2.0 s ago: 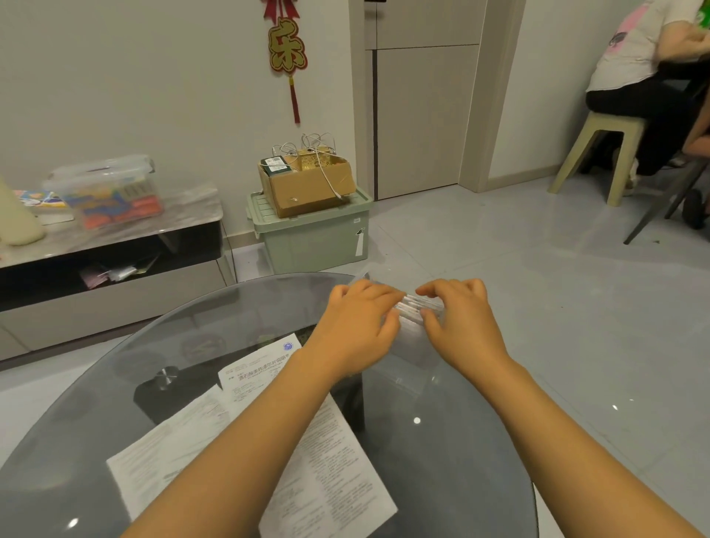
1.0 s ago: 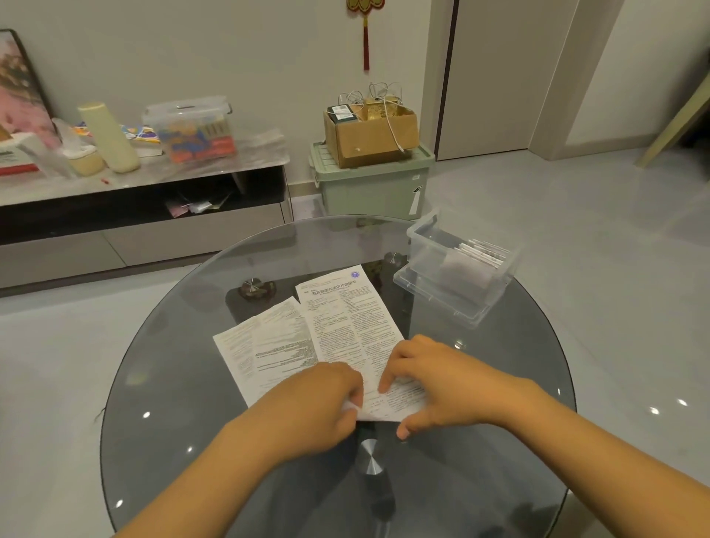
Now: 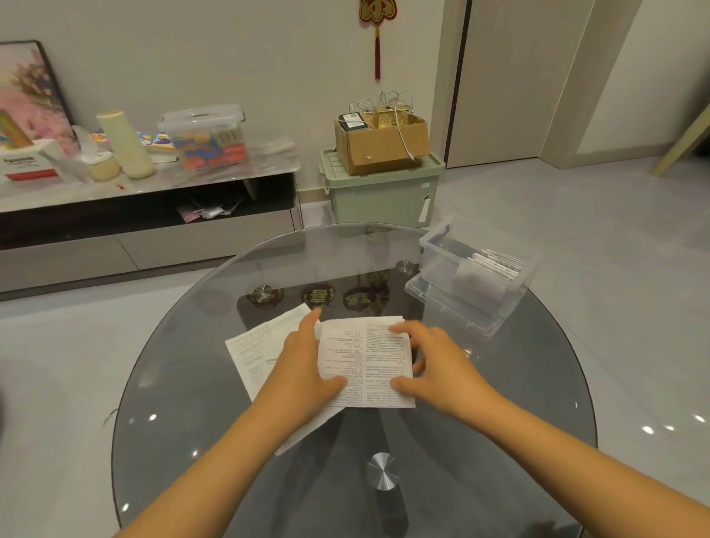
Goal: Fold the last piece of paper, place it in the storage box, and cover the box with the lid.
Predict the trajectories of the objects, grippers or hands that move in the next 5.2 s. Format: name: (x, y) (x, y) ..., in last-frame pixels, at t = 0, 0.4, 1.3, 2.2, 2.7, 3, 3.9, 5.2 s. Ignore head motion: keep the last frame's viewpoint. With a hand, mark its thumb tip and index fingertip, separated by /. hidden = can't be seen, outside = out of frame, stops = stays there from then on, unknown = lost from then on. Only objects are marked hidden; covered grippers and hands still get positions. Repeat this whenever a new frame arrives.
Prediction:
white printed leaflet with blue logo: (365, 362) (366, 361) (378, 361) (366, 356) (370, 364) (375, 367) (374, 363) (517, 227)
left hand: (350, 374)/(323, 307) (363, 396)/(369, 358) (359, 362)/(356, 321) (361, 357)/(358, 324) (372, 372)/(373, 351) (384, 380)/(381, 370) (376, 357)/(379, 353) (488, 240)/(500, 239)
right hand: (390, 379)/(389, 324) (375, 398)/(364, 365) (400, 359)/(388, 323) (398, 349)/(379, 340) (371, 381)/(372, 355) (384, 368)/(382, 367) (382, 358)/(386, 366) (534, 227)/(528, 223)

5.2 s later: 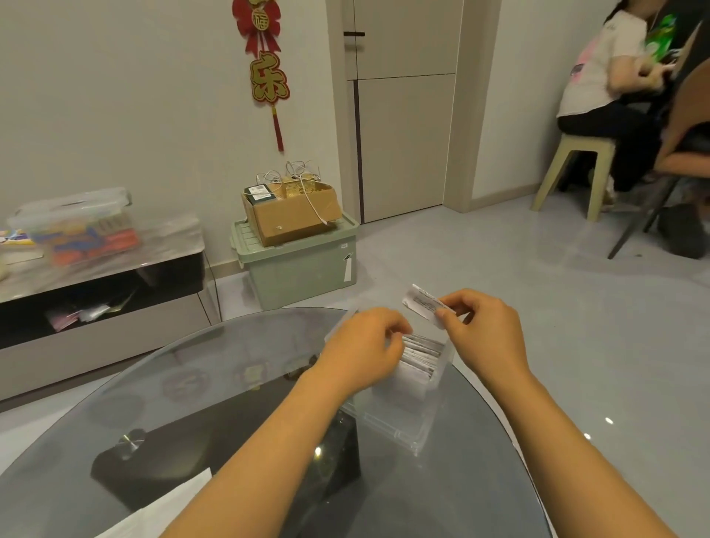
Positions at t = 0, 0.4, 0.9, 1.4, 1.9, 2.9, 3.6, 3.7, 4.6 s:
white printed leaflet with blue logo: (427, 305) (420, 320) hidden hidden hidden hidden hidden hidden hidden
small white printed leaflet: (166, 514) (166, 514) (166, 514) (166, 514) (166, 514) (269, 527) (279, 491) (281, 494) (283, 476)
left hand: (398, 328)/(411, 324) (415, 346)/(418, 338) (411, 350)/(418, 336) (406, 343)/(417, 323) (286, 461)/(312, 428) outside/(254, 531) outside/(223, 514) outside/(228, 490) (230, 524)/(237, 485)
right hand: (441, 307)/(435, 303) (442, 320)/(431, 318) (446, 330)/(434, 325) (439, 327)/(428, 322) (344, 414)/(331, 402) outside (255, 522)/(262, 489) (271, 532)/(262, 472) (273, 499)/(293, 496)

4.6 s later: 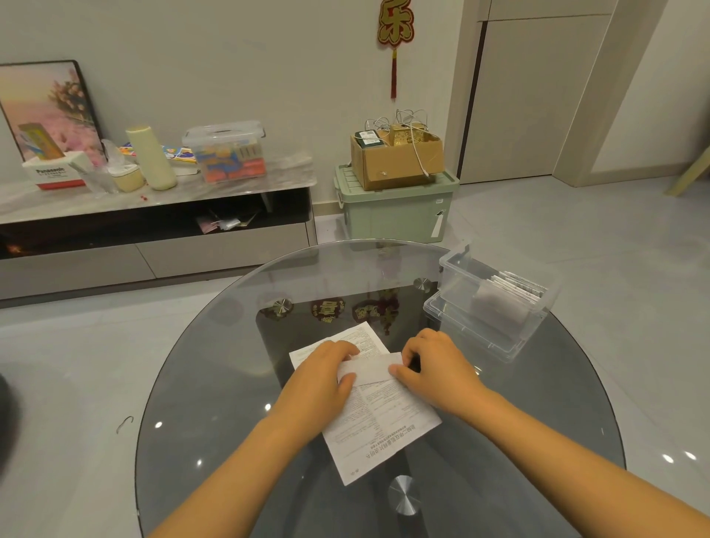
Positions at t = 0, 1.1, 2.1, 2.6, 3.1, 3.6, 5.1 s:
small white printed leaflet: (372, 369) (379, 385) (397, 343) (481, 277) (536, 255) hidden hidden
long white printed leaflet: (369, 413) (369, 413) (369, 413) (369, 413) (369, 413) (369, 413) (371, 397)
left hand: (359, 365)/(363, 344) (394, 389)/(385, 383) (395, 335)/(393, 311) (460, 266)/(466, 259) (515, 264)/(521, 270) (518, 277)/(512, 285) (366, 442)/(376, 404)
right hand: (387, 361)/(400, 364) (382, 368)/(378, 371) (402, 337)/(399, 345) (485, 275)/(483, 276) (543, 254)/(537, 255) (552, 265)/(537, 267) (409, 405)/(397, 387)

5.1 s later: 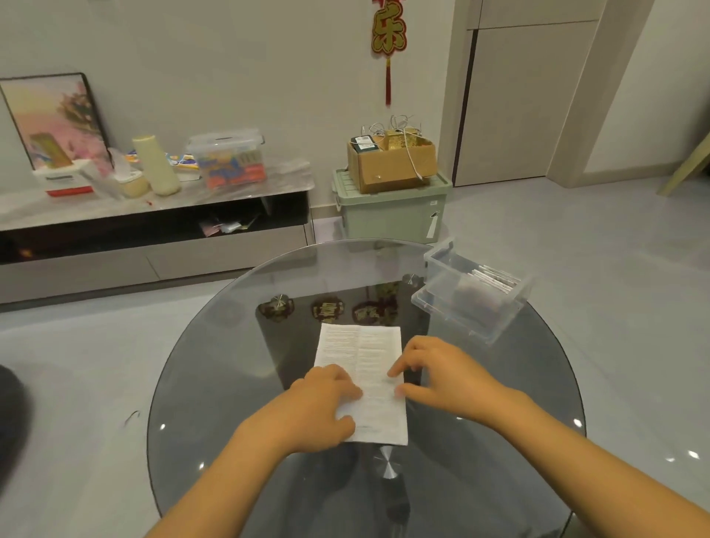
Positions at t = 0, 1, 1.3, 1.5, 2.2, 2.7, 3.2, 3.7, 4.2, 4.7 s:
long white printed leaflet: (362, 383) (377, 373) (380, 372) (383, 371) (374, 357) (360, 355) (364, 363) (369, 369) stops
left hand: (353, 416)/(364, 385) (357, 370)/(363, 363) (352, 369)/(345, 332) (360, 363)/(353, 325) (383, 376)/(379, 387) (348, 362)/(342, 331) (365, 377)/(365, 350) (375, 380)/(379, 361) (368, 366)/(368, 357) (364, 367)/(366, 344)
right hand: (391, 383)/(382, 368) (389, 349)/(390, 346) (402, 364)/(397, 313) (409, 365)/(393, 334) (396, 353)/(387, 351) (383, 366)/(364, 330) (368, 392)/(367, 362) (369, 398)/(375, 380) (381, 359)/(385, 359) (376, 363)/(363, 342)

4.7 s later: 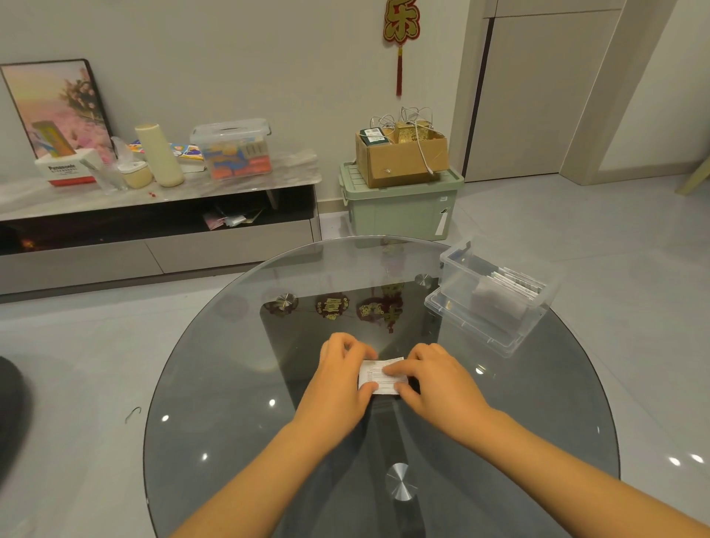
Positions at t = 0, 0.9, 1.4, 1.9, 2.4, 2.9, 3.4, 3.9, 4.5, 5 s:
long white printed leaflet: (382, 377) (389, 387) (385, 388) (381, 376) (368, 385) (403, 328) (494, 252) (539, 249) (526, 269) hidden
left hand: (376, 375)/(378, 351) (403, 407)/(392, 375) (402, 417)/(395, 378) (381, 373)/(382, 371) (374, 390)/(372, 362) (392, 329)/(396, 309) (484, 260)/(481, 245) (518, 262)/(527, 259) (516, 275)/(512, 283) (519, 272)/(529, 270)
right hand: (389, 371)/(375, 348) (397, 384)/(397, 386) (394, 393)/(389, 389) (387, 372)/(382, 358) (375, 381)/(373, 371) (407, 324)/(406, 330) (497, 255)/(504, 253) (547, 248)/(547, 250) (553, 265)/(540, 268) (543, 269)/(533, 270)

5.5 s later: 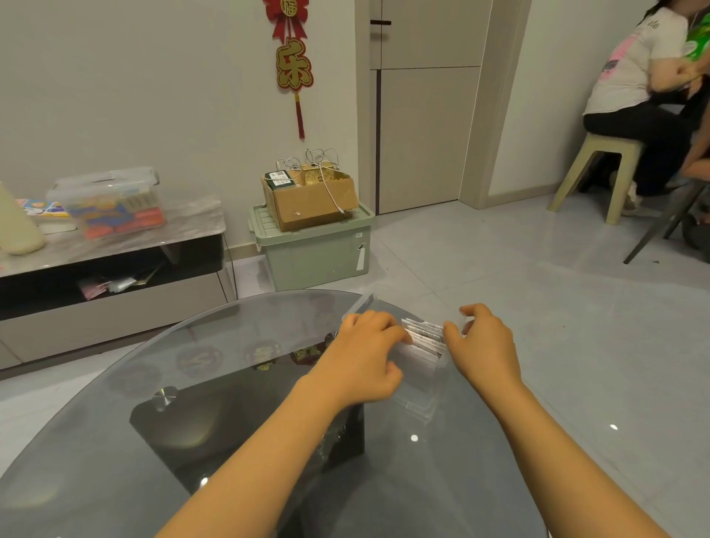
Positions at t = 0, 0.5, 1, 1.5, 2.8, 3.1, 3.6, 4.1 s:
clear plastic storage box: (406, 347) (309, 378) (245, 416) (244, 415) (240, 412) (239, 416) (241, 415) (242, 393)
clear plastic lid: (408, 395) (408, 395) (389, 378) (382, 375) (220, 396) (220, 401) (223, 400) (225, 379)
left hand: (395, 357)/(413, 336) (305, 382)/(319, 369) (241, 430)/(254, 411) (258, 436)/(261, 414) (173, 398)/(185, 383) (163, 404)/(169, 391) (170, 404)/(152, 377) (175, 380)/(151, 350)
right hand: (449, 320)/(463, 303) (358, 344)/(366, 313) (346, 402)/(341, 353) (358, 392)/(368, 346) (233, 433)/(255, 351) (238, 426)/(250, 360) (240, 423)/(252, 363) (245, 394)/(252, 341)

